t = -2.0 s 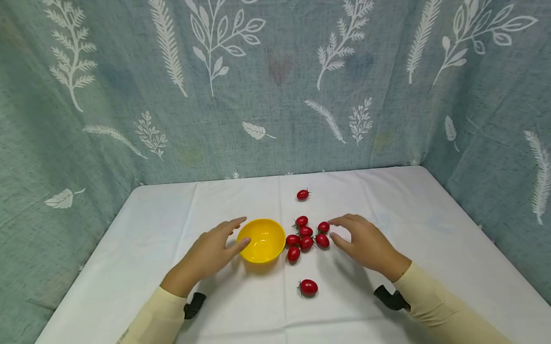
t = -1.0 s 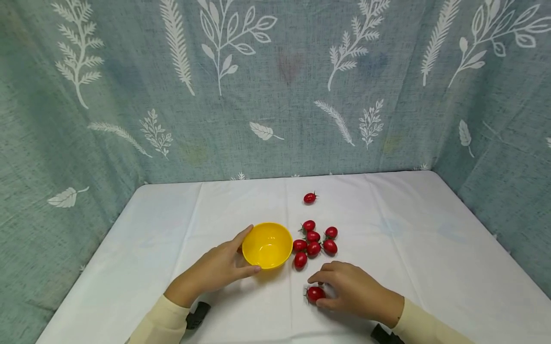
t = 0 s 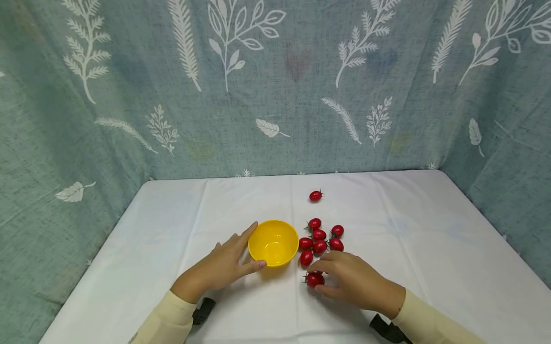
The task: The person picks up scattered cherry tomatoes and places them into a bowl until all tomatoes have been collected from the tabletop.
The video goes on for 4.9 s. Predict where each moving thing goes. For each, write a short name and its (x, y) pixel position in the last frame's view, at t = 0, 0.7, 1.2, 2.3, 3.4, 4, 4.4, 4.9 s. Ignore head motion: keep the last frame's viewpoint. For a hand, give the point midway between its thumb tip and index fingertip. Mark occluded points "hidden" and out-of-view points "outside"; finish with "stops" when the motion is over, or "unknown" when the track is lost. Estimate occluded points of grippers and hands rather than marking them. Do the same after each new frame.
red cherry tomato: (315, 280) (292, 246) (284, 239) (279, 244) stops
right hand: (301, 283) (281, 248) (272, 240) (267, 245) (293, 239) (319, 234) (325, 231) (328, 234)

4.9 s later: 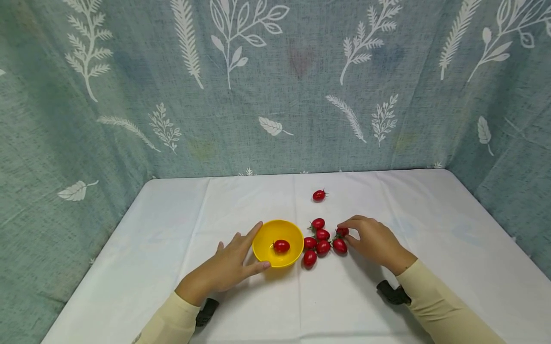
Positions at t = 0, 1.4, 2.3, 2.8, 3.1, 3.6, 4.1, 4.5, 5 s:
red cherry tomato: (342, 231) (342, 224) (301, 235) (286, 236) (285, 236) (284, 241) stops
right hand: (331, 234) (330, 228) (289, 236) (273, 237) (271, 239) (269, 241) (272, 239) (275, 237) (295, 234)

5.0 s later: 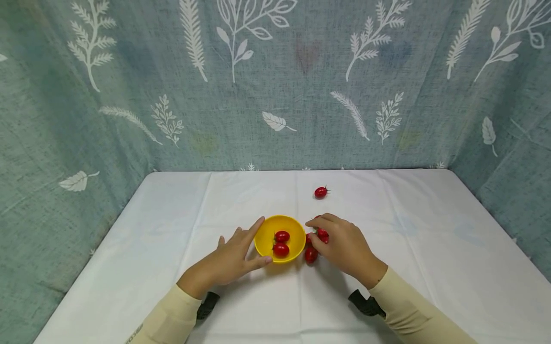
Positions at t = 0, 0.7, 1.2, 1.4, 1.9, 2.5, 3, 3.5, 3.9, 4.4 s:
red cherry tomato: (342, 241) (342, 241) (342, 241) (342, 241) (341, 240) (336, 239) (331, 238) (326, 237) (320, 235) (308, 229)
right hand: (298, 231) (315, 236) (323, 238) (325, 241) (326, 242) (321, 241) (317, 238) (310, 236) (304, 235) (291, 229)

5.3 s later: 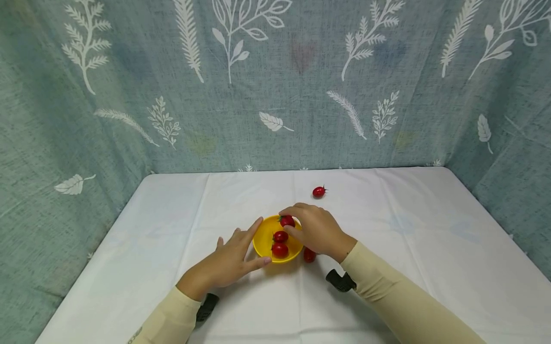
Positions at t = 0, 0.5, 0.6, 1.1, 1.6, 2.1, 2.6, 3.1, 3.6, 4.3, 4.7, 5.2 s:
red cherry tomato: (288, 222) (285, 226) (285, 227) (285, 235) stops
right hand: (272, 223) (269, 227) (269, 228) (270, 236) (270, 240) (272, 236) (286, 232) (298, 229) (303, 229) (309, 226) stops

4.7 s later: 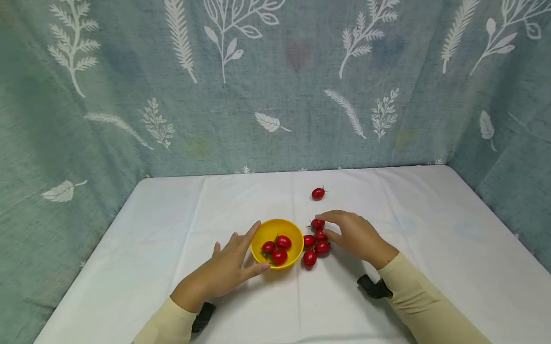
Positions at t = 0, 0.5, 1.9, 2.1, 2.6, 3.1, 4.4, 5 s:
red cherry tomato: (317, 224) (318, 225) (317, 227) (317, 228) (322, 229) (322, 230) (300, 233) (286, 239)
right hand: (310, 227) (310, 227) (309, 228) (309, 230) (312, 232) (311, 231) (289, 235) (274, 241)

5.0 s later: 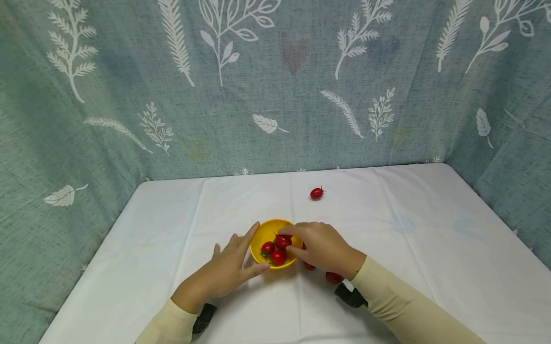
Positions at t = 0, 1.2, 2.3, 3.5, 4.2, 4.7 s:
red cherry tomato: (333, 277) (333, 277) (336, 275) (318, 257) (296, 235) (291, 235)
right hand: (273, 241) (271, 242) (322, 272) (306, 258) (283, 236) (278, 237)

